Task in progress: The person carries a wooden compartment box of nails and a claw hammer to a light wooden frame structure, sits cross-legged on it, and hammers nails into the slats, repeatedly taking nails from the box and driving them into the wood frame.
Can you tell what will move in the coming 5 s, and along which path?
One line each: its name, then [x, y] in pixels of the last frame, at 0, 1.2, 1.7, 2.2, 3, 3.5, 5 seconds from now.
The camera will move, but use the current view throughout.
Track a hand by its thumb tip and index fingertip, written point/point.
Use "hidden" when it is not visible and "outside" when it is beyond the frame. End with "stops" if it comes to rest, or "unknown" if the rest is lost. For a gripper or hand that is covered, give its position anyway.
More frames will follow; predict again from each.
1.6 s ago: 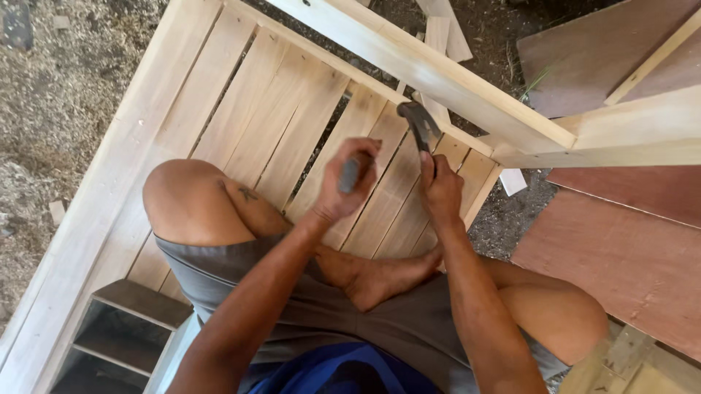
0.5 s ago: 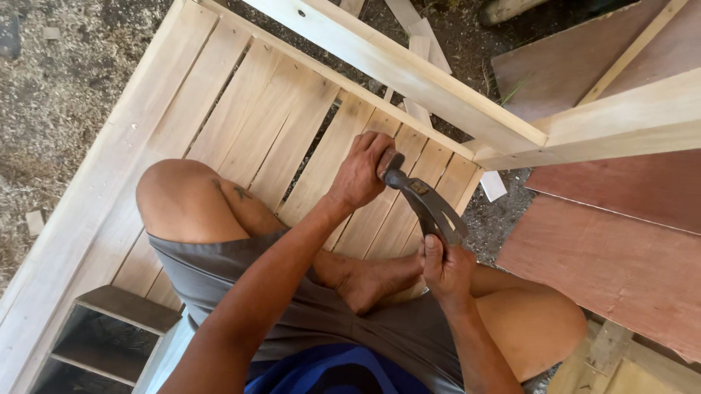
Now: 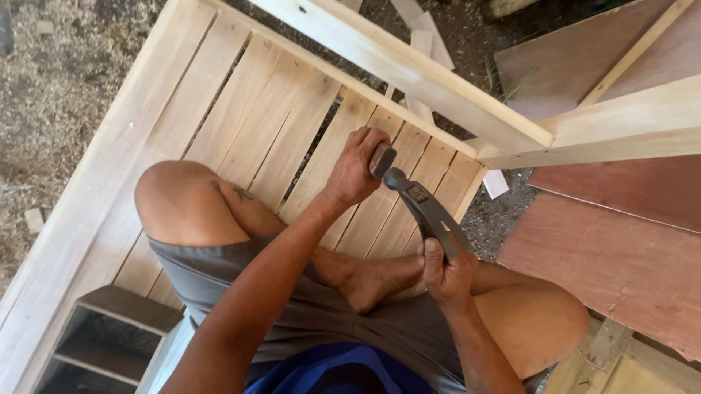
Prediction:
claw hammer: [426, 216] [405, 204] [422, 175] [382, 129] [386, 137] [395, 148] [297, 106]
gray metal nail punch: [381, 161] [360, 151] [362, 153] [360, 154] [355, 170] [239, 80] [266, 78]
left hand: [384, 158]/[388, 146] [371, 161]/[370, 137] [366, 158]/[371, 136] [365, 158]/[368, 135] [362, 166]/[366, 143] [266, 93]/[253, 67] [297, 84]/[294, 69]
right hand: [429, 238]/[421, 246] [411, 226]/[410, 220] [425, 198]/[420, 193] [389, 141]/[392, 146] [390, 152]/[393, 166] [385, 165]/[398, 174] [308, 135]/[325, 151]

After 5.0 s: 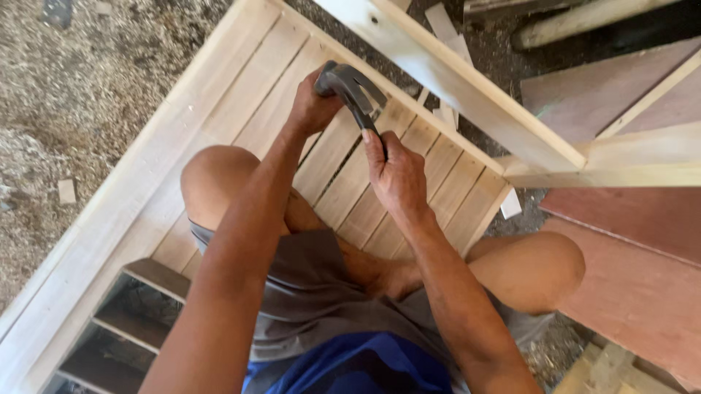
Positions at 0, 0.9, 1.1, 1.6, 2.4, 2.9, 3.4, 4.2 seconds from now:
claw hammer: [360, 109] [395, 143] [397, 126] [387, 100] [372, 89] [386, 149] [382, 150] [381, 144]
gray metal nail punch: [324, 80] [332, 83] [336, 86] [324, 88] [334, 104] [336, 110] [267, 39] [289, 67]
left hand: [351, 89]/[350, 75] [343, 96]/[347, 83] [347, 109]/[353, 92] [337, 103]/[343, 91] [335, 114]/[345, 97] [337, 118]/[347, 96] [286, 55]/[283, 27] [310, 78]/[310, 61]
right hand: [367, 136]/[378, 153] [394, 150]/[398, 171] [397, 144]/[400, 166] [390, 107]/[402, 131] [379, 93]/[397, 123] [390, 155]/[397, 176] [380, 158]/[389, 177] [382, 159]/[388, 176]

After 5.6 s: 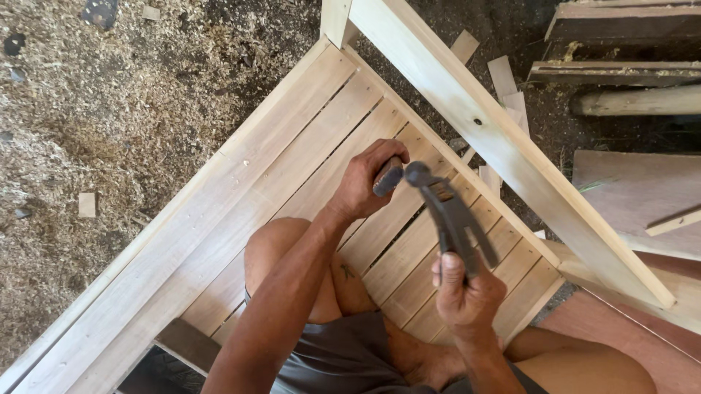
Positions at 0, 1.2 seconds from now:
claw hammer: [449, 228] [426, 238]
right hand: [448, 259]/[442, 251] [433, 269]/[434, 259]

